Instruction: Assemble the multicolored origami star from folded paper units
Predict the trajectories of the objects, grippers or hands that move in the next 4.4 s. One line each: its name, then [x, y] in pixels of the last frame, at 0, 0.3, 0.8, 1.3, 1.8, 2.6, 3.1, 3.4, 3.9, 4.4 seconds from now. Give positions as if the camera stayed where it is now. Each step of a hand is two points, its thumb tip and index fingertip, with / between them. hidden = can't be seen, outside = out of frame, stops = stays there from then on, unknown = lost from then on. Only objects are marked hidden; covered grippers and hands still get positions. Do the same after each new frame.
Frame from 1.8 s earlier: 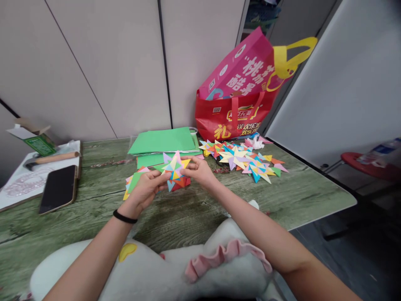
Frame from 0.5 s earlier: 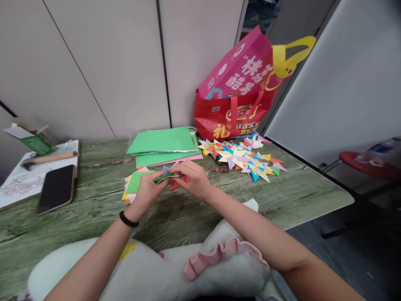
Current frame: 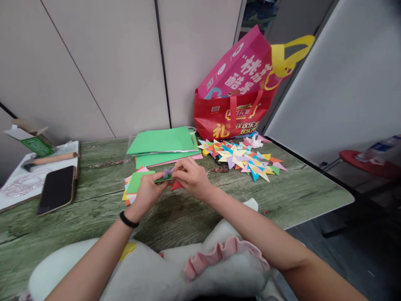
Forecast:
left hand: [171, 181]/[174, 180] [173, 181]/[174, 180] [175, 183]/[176, 179] [174, 182]/[175, 180] [172, 182]/[174, 177] [168, 180]/[168, 166] stops

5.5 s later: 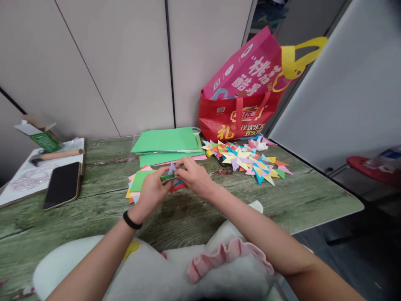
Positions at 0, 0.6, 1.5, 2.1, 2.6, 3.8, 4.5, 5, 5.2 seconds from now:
multicolored origami star: [172, 175] [174, 175] [174, 175] [177, 176] [179, 180] [172, 172] [172, 174] stops
left hand: [174, 179]/[175, 170] [172, 182]/[175, 175] [179, 179]/[176, 179] [182, 180]/[177, 184] [180, 175]/[177, 183] [174, 170]/[172, 178] [173, 170]/[173, 176] [175, 170]/[175, 180] [174, 171]/[174, 179]
right hand: [176, 176]/[175, 176] [177, 176]/[178, 177] [177, 174]/[178, 173] [176, 175]/[181, 162] [176, 176]/[180, 167] [175, 177]/[178, 171] stops

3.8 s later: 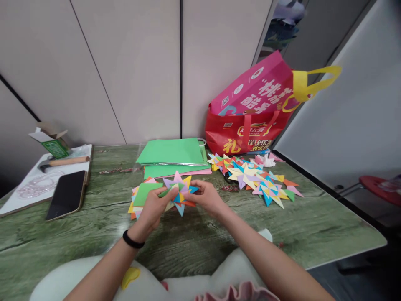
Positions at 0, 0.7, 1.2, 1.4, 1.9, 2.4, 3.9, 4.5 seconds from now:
multicolored origami star: [179, 191] [178, 191] [179, 193] [178, 193] [179, 193] [179, 188] [178, 179] [179, 181]
left hand: [182, 190]/[178, 196] [180, 188]/[179, 194] [182, 188]/[181, 198] [180, 189]/[180, 197] [182, 188]/[181, 197] [182, 185]/[180, 194] [179, 175]/[178, 180] [179, 177]/[178, 181]
right hand: [182, 197]/[185, 189] [181, 195]/[183, 188] [183, 198]/[184, 189] [183, 198]/[183, 190] [183, 194]/[184, 189] [182, 195]/[186, 184] [181, 184]/[183, 181] [182, 183]/[183, 184]

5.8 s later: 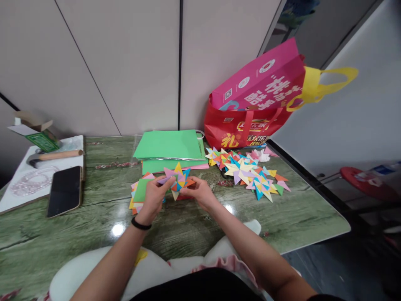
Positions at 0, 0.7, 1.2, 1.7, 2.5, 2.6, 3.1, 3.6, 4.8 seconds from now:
multicolored origami star: [177, 181] [178, 177] [185, 179] [177, 179] [184, 171] [193, 163] [220, 153] [220, 157] [220, 157]
red folded paper unit: [184, 196] [184, 196] [184, 196] [184, 196] [184, 196] [184, 196] [184, 196] [184, 196] [185, 175]
stack of small colored paper squares: [142, 193] [142, 193] [142, 193] [142, 193] [142, 193] [142, 193] [142, 193] [142, 193] [156, 194]
left hand: [179, 180]/[177, 179] [179, 182]/[175, 174] [178, 184]/[179, 168] [177, 180]/[170, 171] [172, 177]/[168, 173] [172, 177]/[168, 174] [170, 176]/[167, 174] [160, 174]/[155, 168] [161, 213]/[167, 179]
right hand: [181, 190]/[183, 183] [185, 184]/[188, 182] [195, 180]/[193, 179] [190, 177]/[190, 175] [190, 176]/[190, 184] [196, 172]/[195, 176] [221, 163]/[219, 163] unknown

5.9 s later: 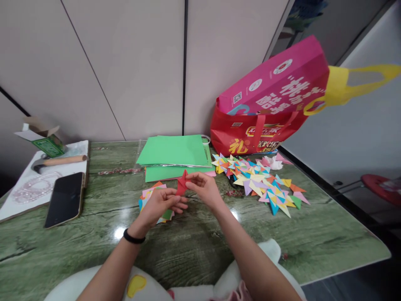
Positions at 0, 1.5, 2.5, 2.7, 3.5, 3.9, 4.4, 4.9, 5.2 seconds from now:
red folded paper unit: [182, 185] [179, 200] [178, 200] [178, 199] [179, 202] stops
left hand: [185, 198]/[185, 196] [178, 189]/[178, 186] [177, 190]/[177, 185] [177, 189]/[177, 185] [178, 191]/[176, 189] stops
right hand: [185, 184]/[188, 179] [178, 195]/[176, 189] [178, 198]/[176, 188] [178, 198]/[176, 187] [177, 198]/[179, 190] stops

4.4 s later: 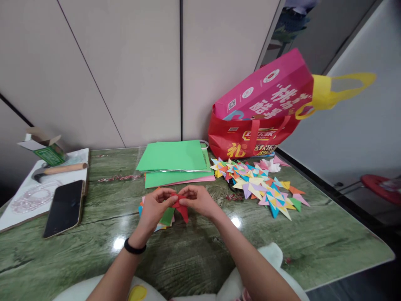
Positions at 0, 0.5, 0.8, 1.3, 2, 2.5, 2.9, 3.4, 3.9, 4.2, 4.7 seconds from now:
red folded paper unit: [181, 207] [182, 207] [181, 207] [181, 209] [182, 209] [182, 207] [180, 206] [178, 203] [178, 209] [177, 205] [178, 199]
left hand: [179, 197]/[176, 194] [180, 196]/[178, 193] [180, 196]/[178, 193] [180, 197]/[178, 194] [179, 198]/[181, 196] [181, 195]/[185, 194] [181, 193]/[185, 193] [180, 189]/[183, 188] [182, 195]/[187, 193] [180, 189]/[184, 187] [180, 188]/[177, 187]
right hand: [179, 203]/[179, 197] [180, 202]/[179, 196] [180, 202]/[179, 197] [178, 203]/[178, 198] [179, 202]/[180, 199] [179, 200]/[181, 198] stops

